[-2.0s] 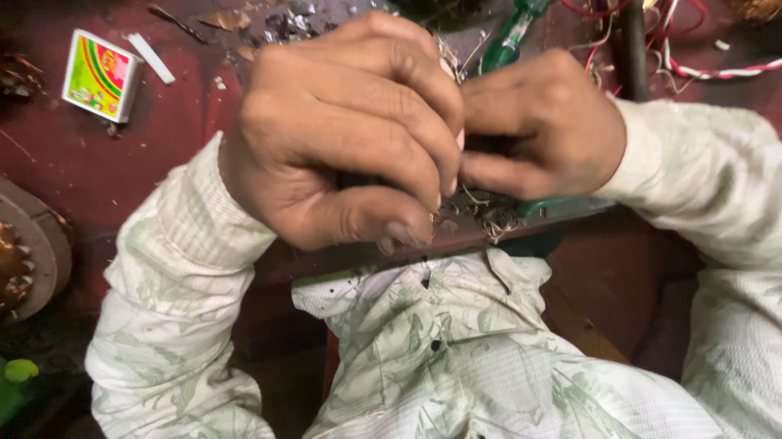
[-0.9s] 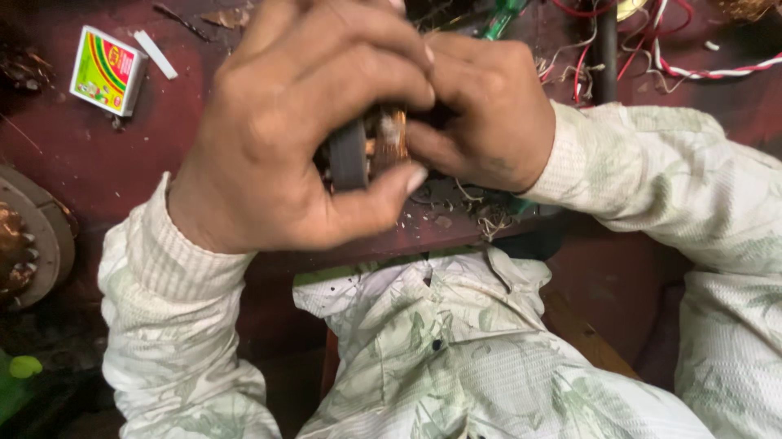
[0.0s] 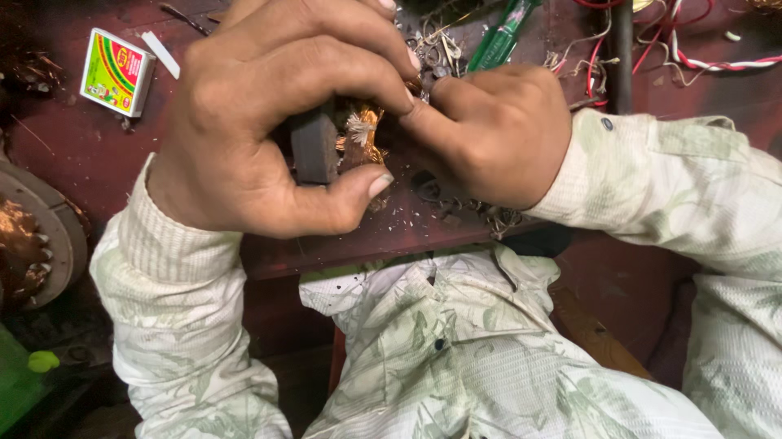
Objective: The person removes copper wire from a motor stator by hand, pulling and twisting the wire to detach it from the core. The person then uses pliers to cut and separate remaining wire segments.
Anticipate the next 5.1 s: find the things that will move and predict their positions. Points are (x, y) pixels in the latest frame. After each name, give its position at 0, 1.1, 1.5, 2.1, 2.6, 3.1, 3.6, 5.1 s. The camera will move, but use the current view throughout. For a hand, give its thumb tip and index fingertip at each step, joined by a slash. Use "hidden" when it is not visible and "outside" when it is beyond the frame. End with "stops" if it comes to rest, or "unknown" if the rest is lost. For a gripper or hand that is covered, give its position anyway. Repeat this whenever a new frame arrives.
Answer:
motor stator with copper windings: (332, 132) (353, 128) (359, 139) (364, 136) (350, 149) (348, 144) (368, 145) (337, 137)
left hand: (364, 170)/(372, 106) (384, 156)/(390, 96) (392, 167)/(396, 108) (396, 165)/(405, 107) (388, 186)/(390, 131) (391, 189)/(399, 132) (401, 183)/(415, 129) (380, 177)/(386, 120)
right hand: (415, 140)/(401, 104) (406, 145)/(419, 118) (422, 137)/(422, 113) (430, 165)/(441, 143) (445, 149)/(454, 125) (429, 161)/(427, 120) (427, 157)/(428, 143) (422, 153)/(426, 130)

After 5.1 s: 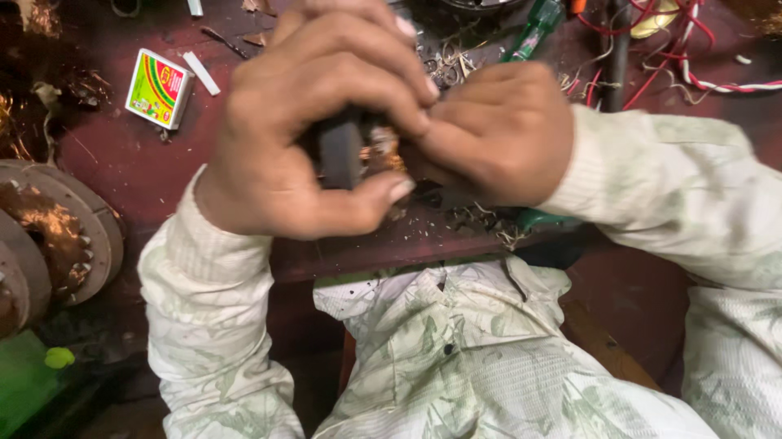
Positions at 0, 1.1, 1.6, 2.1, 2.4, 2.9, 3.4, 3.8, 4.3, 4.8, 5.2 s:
motor stator with copper windings: (354, 140) (349, 139) (353, 137) (372, 131) (378, 140) (387, 128) (375, 132) (388, 145) (377, 134) (367, 118) (450, 81)
left hand: (394, 179)/(401, 124) (398, 174)/(389, 132) (374, 162)/(377, 130) (367, 169)/(371, 144) (389, 208)/(398, 181) (423, 160)/(418, 75) (411, 151)/(412, 108) (442, 171)/(444, 138) (419, 157)/(414, 110) (295, 139)/(273, 38) (345, 159)/(295, 118)
right hand: (433, 159)/(438, 136) (423, 153)/(424, 122) (416, 132)/(426, 118) (539, 65)/(515, 26) (526, 93)/(507, 65) (460, 157)/(450, 127) (425, 164)/(418, 123) (430, 170)/(433, 145) (466, 155)/(466, 137) (439, 241)/(433, 143) (509, 122)/(501, 33)

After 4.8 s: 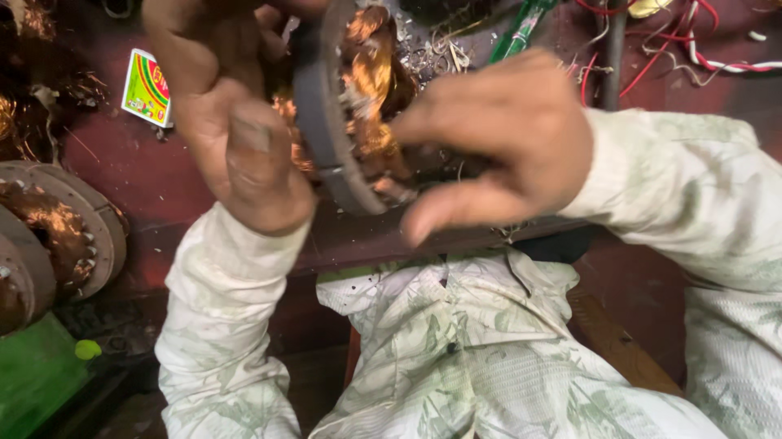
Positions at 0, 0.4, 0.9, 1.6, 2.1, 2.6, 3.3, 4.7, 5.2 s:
motor stator with copper windings: (348, 104) (438, 66) (437, 88) (399, 123) (397, 110) (402, 77) (429, 45) (398, 55) (401, 59)
left hand: (269, 124)/(248, 24) (329, 147)/(275, 105) (415, 161)/(399, 142) (408, 142)/(381, 132) (405, 141)/(376, 134) (404, 134)/(374, 132) (440, 113)/(423, 82) (405, 102)/(385, 108) (401, 108)/(375, 114)
right hand: (429, 230)/(420, 129) (499, 106)/(489, 14) (491, 147)/(464, 58) (442, 207)/(410, 128) (443, 188)/(411, 112) (467, 141)/(452, 63) (501, 92)/outside (457, 118)/outside (460, 112)/outside

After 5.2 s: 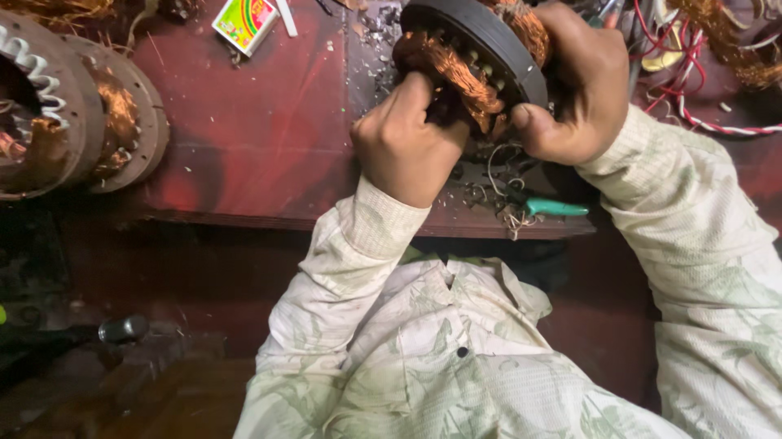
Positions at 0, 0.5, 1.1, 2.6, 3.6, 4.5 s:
left hand: (452, 109)/(435, 105) (431, 107)/(429, 114) (442, 110)/(427, 97) (455, 98)/(439, 82) (426, 107)/(433, 74) (457, 134)/(449, 81)
right hand: (515, 111)/(519, 26) (504, 116)/(513, 29) (518, 102)/(525, 17) (527, 93)/(528, 2) (540, 82)/(539, 15) (524, 93)/(529, 22)

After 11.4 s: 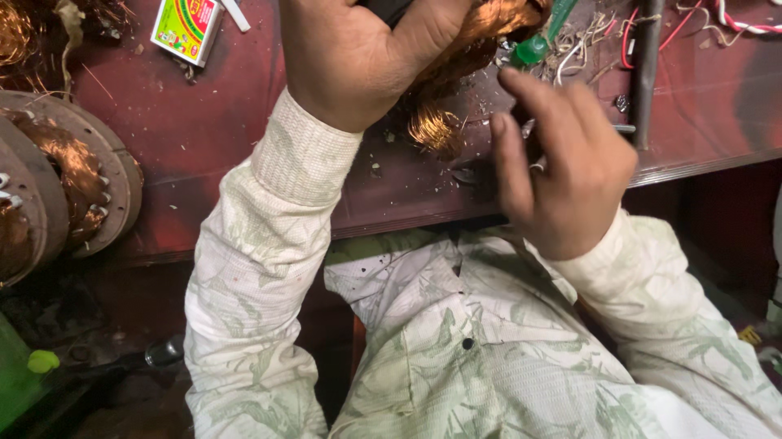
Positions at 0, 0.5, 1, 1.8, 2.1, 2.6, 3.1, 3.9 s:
motor stator with copper windings: hidden (475, 23) (477, 22) outside outside outside outside outside
right hand: (503, 123)/(513, 85) (451, 220)/(462, 215) (521, 35)/outside outside outside outside outside outside

